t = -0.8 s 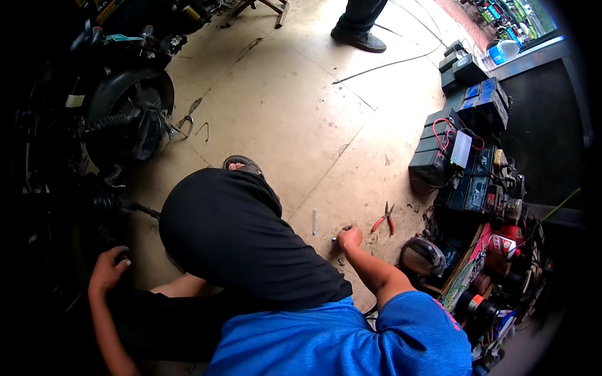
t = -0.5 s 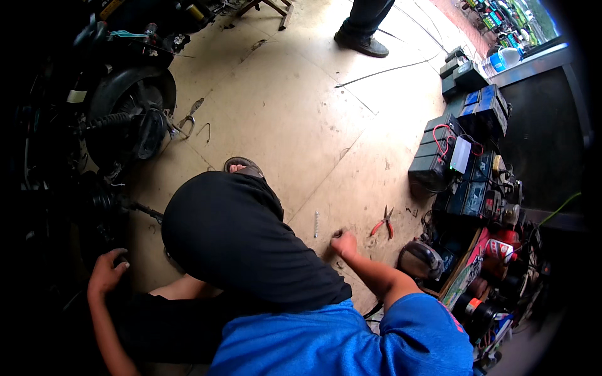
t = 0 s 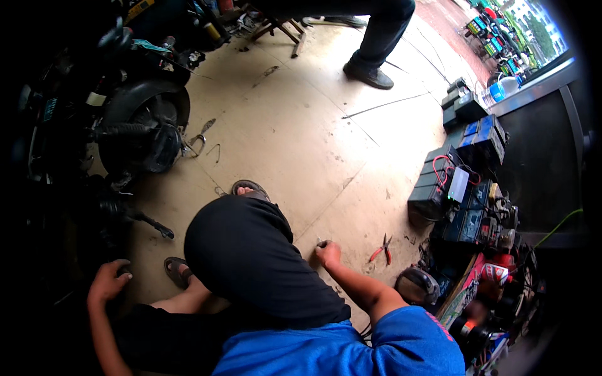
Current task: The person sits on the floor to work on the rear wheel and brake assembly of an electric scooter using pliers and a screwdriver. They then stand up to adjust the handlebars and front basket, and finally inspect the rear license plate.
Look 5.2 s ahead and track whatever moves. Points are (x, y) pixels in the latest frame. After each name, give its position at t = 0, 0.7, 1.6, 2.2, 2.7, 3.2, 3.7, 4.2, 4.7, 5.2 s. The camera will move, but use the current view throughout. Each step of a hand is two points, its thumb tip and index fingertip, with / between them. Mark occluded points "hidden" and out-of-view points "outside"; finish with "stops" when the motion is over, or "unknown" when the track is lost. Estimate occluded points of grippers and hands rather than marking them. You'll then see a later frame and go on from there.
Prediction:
handful of small metal nuts and fittings: (323, 244) (318, 254) (345, 253) (311, 202) (273, 145) (237, 149) (221, 150) (187, 189) (170, 216) (232, 156)
long thin silver bolt: (319, 242) (317, 255) hidden hidden hidden hidden (215, 179) hidden hidden hidden
left hand: (129, 279)/(126, 262) (128, 268)/(129, 250) (130, 258)/(133, 240) (101, 225)/(95, 203) (152, 259)/(157, 243) (159, 270)/(158, 264) (258, 275)/(240, 268) (261, 303)/(243, 301) outside (180, 227)/(179, 223)
right hand: (318, 248)/(321, 248) (313, 259)/(315, 255) (343, 254)/(341, 254) (306, 173)/(301, 176) (270, 141)/(274, 147) (233, 151)/(245, 151) (217, 154)/(217, 154) (168, 197)/(177, 191) (152, 214)/(162, 221) (223, 159)/(222, 163)

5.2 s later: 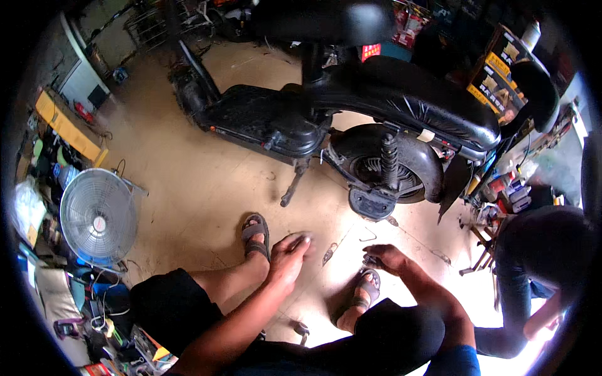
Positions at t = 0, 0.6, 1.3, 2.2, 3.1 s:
handful of small metal nuts and fittings: (371, 260) (391, 268) (387, 274) hidden hidden
left hand: (307, 239)/(308, 233) (324, 176)/(325, 172) (332, 181)/(335, 175) (346, 184)/(348, 179) (339, 178)/(343, 177)
right hand: (367, 253)/(362, 251) (383, 267)/(384, 266) (382, 271)/(384, 269) (383, 235)/(382, 234) (351, 211)/(350, 204)

